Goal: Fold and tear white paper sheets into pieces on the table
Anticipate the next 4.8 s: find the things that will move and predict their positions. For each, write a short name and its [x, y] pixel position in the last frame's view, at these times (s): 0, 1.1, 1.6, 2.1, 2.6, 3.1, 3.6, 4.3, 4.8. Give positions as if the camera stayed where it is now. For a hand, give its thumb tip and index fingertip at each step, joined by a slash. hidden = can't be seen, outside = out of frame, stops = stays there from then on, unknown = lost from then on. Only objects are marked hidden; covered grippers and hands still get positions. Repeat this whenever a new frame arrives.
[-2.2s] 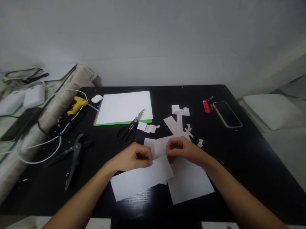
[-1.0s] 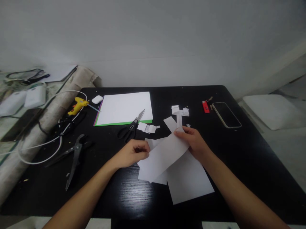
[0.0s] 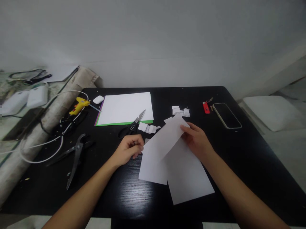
creased white paper sheet: [165, 139] [158, 181] [158, 178] [158, 154] [161, 164] [154, 137] [158, 136] [159, 181] [164, 181]
left hand: [143, 147]/[140, 150] [156, 153]/[157, 149] [153, 150]/[152, 135] [148, 139]/[138, 137] [147, 141]/[147, 140] [135, 128]/[133, 127] [138, 130]/[138, 128] [152, 148]/[152, 148] [153, 145]/[151, 149]
right hand: [179, 124]/[181, 122] [160, 147]/[166, 145] [165, 142]/[170, 141] [162, 153]/[160, 137] [162, 167]/[158, 144] [169, 139]/[167, 131] [168, 137]/[169, 131] [157, 162]/[151, 165] [156, 158]/[153, 163]

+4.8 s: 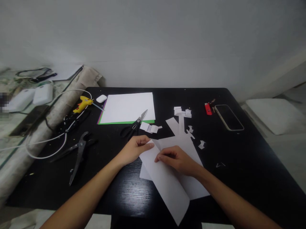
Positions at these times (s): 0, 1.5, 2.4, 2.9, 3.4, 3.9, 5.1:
creased white paper sheet: [165, 180] [152, 157] [154, 151] [156, 159] [155, 164] [159, 152] [147, 168]
left hand: [155, 144]/[152, 148] [140, 130]/[138, 134] [140, 133]/[139, 132] [147, 151]/[150, 149] [147, 154]/[148, 157] [133, 131]/[133, 135] [153, 148]/[155, 155]
right hand: [157, 157]/[155, 162] [161, 153]/[161, 155] [162, 147]/[163, 143] [162, 148]/[165, 143] [162, 151]/[165, 145] [167, 142]/[172, 139] [165, 141]/[168, 139]

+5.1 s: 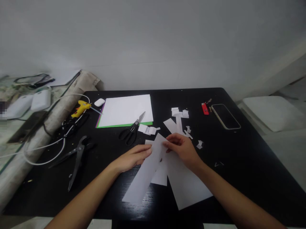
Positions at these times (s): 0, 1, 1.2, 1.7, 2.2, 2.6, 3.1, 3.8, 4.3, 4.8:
creased white paper sheet: [146, 170] [171, 186] [163, 187] [165, 189] [164, 189] [163, 187] [161, 188] [161, 191] [161, 190] [160, 187]
left hand: [151, 150]/[153, 157] [155, 148]/[152, 151] [155, 151]/[155, 152] [157, 152]/[156, 156] [158, 152]/[157, 156] [157, 151]/[156, 155] [157, 151]/[157, 154] [158, 155]/[158, 158] [158, 153]/[156, 157] [157, 150]/[156, 154]
right hand: [163, 142]/[166, 141] [163, 148]/[162, 143] [161, 151]/[158, 146] [158, 153]/[158, 151] [158, 153]/[159, 155] [160, 148]/[160, 149] [158, 152]/[159, 153] [159, 155]/[159, 155] [158, 154]/[159, 156] [159, 150]/[159, 154]

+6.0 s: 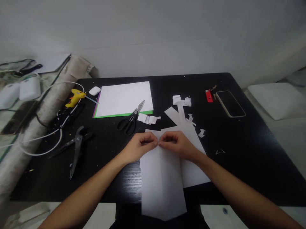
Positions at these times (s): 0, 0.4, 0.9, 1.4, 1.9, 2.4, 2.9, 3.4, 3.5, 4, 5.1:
creased white paper sheet: [162, 178] [161, 176] [159, 179] [157, 173] [155, 174] [155, 174] [154, 174] [154, 163] [156, 158] stops
left hand: [158, 143]/[156, 146] [157, 140]/[156, 143] [156, 137]/[155, 141] [153, 131]/[148, 137] [148, 129]/[147, 137] [147, 130]/[146, 137] [147, 129]/[144, 137] [142, 125]/[142, 131] [142, 124]/[142, 130] [145, 125]/[148, 134] [143, 127]/[148, 132]
right hand: [158, 143]/[159, 145] [158, 140]/[159, 143] [158, 138]/[159, 140] [161, 134]/[161, 135] [161, 132]/[162, 133] [162, 130]/[162, 132] [162, 130]/[162, 132] [162, 129]/[162, 128] [162, 129]/[162, 129] [166, 127]/[167, 132] [167, 127]/[168, 133]

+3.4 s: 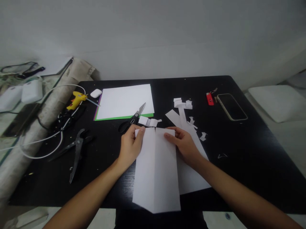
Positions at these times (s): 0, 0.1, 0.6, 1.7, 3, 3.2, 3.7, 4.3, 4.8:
creased white paper sheet: [155, 167] [157, 162] [158, 162] [157, 164] [157, 163] [158, 161] [155, 153] stops
left hand: [143, 128]/[143, 134] [143, 127]/[143, 133] [147, 128]/[149, 137] [145, 130]/[149, 136] [144, 129]/[147, 138] [145, 129]/[146, 138] [146, 129]/[141, 138] [146, 130]/[146, 140] [145, 130]/[147, 138]
right hand: [164, 133]/[164, 131] [164, 132]/[163, 132] [167, 131]/[168, 136] [169, 131]/[170, 136] [169, 130]/[171, 137] [170, 129]/[171, 135] [166, 130]/[166, 138] stops

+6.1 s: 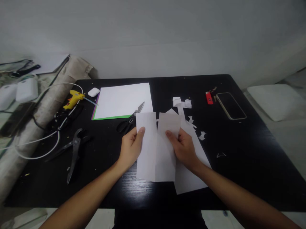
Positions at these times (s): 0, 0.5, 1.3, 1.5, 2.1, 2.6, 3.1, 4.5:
creased white paper sheet: [156, 147] [156, 147] [157, 144] [157, 143] [156, 142] [156, 143] [155, 140] [157, 138]
left hand: [144, 128]/[148, 132] [143, 129]/[148, 131] [147, 128]/[148, 132] [146, 129]/[145, 136] [143, 129]/[146, 136] [143, 130]/[144, 138] [142, 127]/[144, 133] [142, 128]/[145, 132]

